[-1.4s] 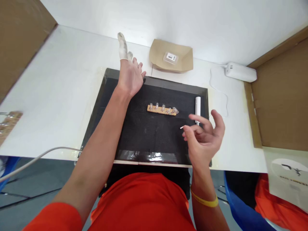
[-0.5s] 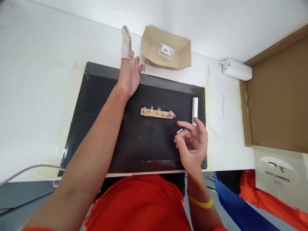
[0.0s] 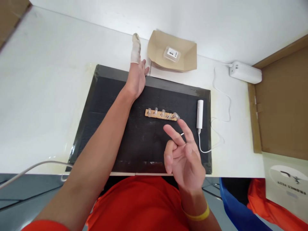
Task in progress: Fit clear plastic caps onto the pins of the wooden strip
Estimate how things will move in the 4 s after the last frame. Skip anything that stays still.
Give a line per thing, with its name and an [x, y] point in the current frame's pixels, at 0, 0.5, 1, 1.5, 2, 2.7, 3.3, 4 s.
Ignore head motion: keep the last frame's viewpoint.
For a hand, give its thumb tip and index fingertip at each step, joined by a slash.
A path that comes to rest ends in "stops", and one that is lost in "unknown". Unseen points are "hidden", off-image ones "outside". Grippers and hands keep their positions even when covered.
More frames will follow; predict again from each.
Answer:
left hand: [131, 44]/[134, 34] [129, 58]/[130, 46] [126, 64]/[130, 54] [121, 65]/[126, 59] [104, 70]/[134, 58] [99, 61]/[140, 67] [108, 40]/[143, 46] [89, 30]/[134, 42]
right hand: [187, 141]/[183, 120] [169, 151]/[161, 126] [106, 145]/[116, 116] [103, 162]/[109, 139] [112, 131]/[121, 120] [107, 135]/[117, 124] [109, 136]/[120, 122] [191, 140]/[187, 131]

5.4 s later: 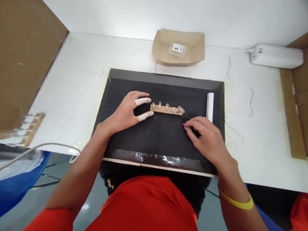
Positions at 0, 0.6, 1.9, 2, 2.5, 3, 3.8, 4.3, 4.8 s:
clear plastic cap: [154, 105] [154, 106] [158, 115] [158, 116] hidden hidden hidden hidden [151, 117]
left hand: [152, 112]/[153, 102] [155, 108]/[154, 106] [157, 119]/[155, 112] [157, 119]/[157, 112] [157, 121]/[154, 117] [161, 127]/[160, 114] [160, 129]/[157, 116] [160, 126]/[162, 112] [155, 129]/[152, 120]
right hand: [188, 126]/[184, 126] [185, 129]/[182, 128] [184, 134]/[180, 132] [183, 134]/[180, 132] [183, 135]/[180, 132] [183, 134]/[179, 132] [183, 135]/[179, 133] stops

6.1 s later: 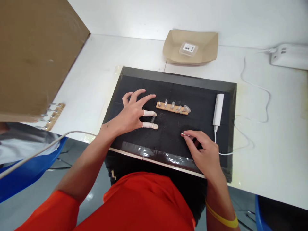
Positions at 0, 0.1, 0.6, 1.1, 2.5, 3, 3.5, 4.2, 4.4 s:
clear plastic cap: [153, 119] [153, 120] [159, 102] stops
left hand: [155, 125]/[153, 116] [155, 125]/[153, 117] [159, 108]/[159, 101] [162, 110]/[161, 98] [162, 108]/[163, 102] stops

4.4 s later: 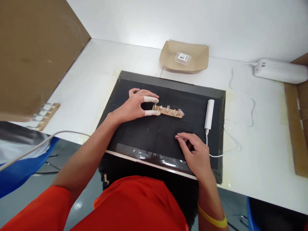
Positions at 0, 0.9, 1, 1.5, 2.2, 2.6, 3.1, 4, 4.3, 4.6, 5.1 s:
left hand: [159, 112]/[158, 105] [158, 114]/[160, 96] [157, 114]/[160, 98] [158, 111]/[159, 104] [158, 109]/[159, 104] [160, 109]/[162, 106] [158, 110]/[162, 104] [160, 111]/[164, 106] stops

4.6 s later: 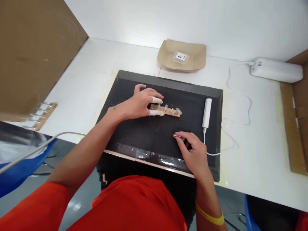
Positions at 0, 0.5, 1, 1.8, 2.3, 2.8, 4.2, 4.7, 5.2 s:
left hand: [162, 112]/[162, 106] [158, 111]/[163, 104] [160, 116]/[161, 102] [160, 113]/[157, 109] [158, 112]/[158, 108] [158, 109]/[159, 103] [139, 75]/[146, 78] [153, 72]/[151, 66] [154, 75]/[151, 63]
right hand: [177, 136]/[174, 135] [177, 136]/[173, 135] [177, 136]/[174, 135] [177, 136]/[174, 135] [177, 137]/[174, 135] [177, 136]/[174, 134] [177, 139]/[172, 138] [163, 110]/[176, 87] [164, 111]/[174, 87]

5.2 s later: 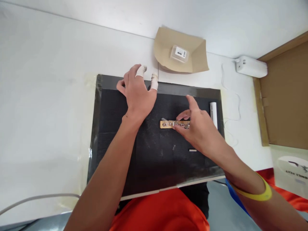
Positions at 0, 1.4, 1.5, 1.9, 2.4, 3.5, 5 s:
left hand: [154, 80]/[148, 63] [163, 79]/[156, 66] [164, 79]/[156, 66] [164, 79]/[157, 65] [168, 84]/[157, 64] [169, 88]/[156, 65] [169, 87]/[155, 62]
right hand: [174, 124]/[182, 95] [181, 128]/[194, 106] [182, 128]/[198, 105] [188, 129]/[196, 110] [189, 129]/[202, 108] [191, 129]/[204, 105] [182, 124]/[184, 123]

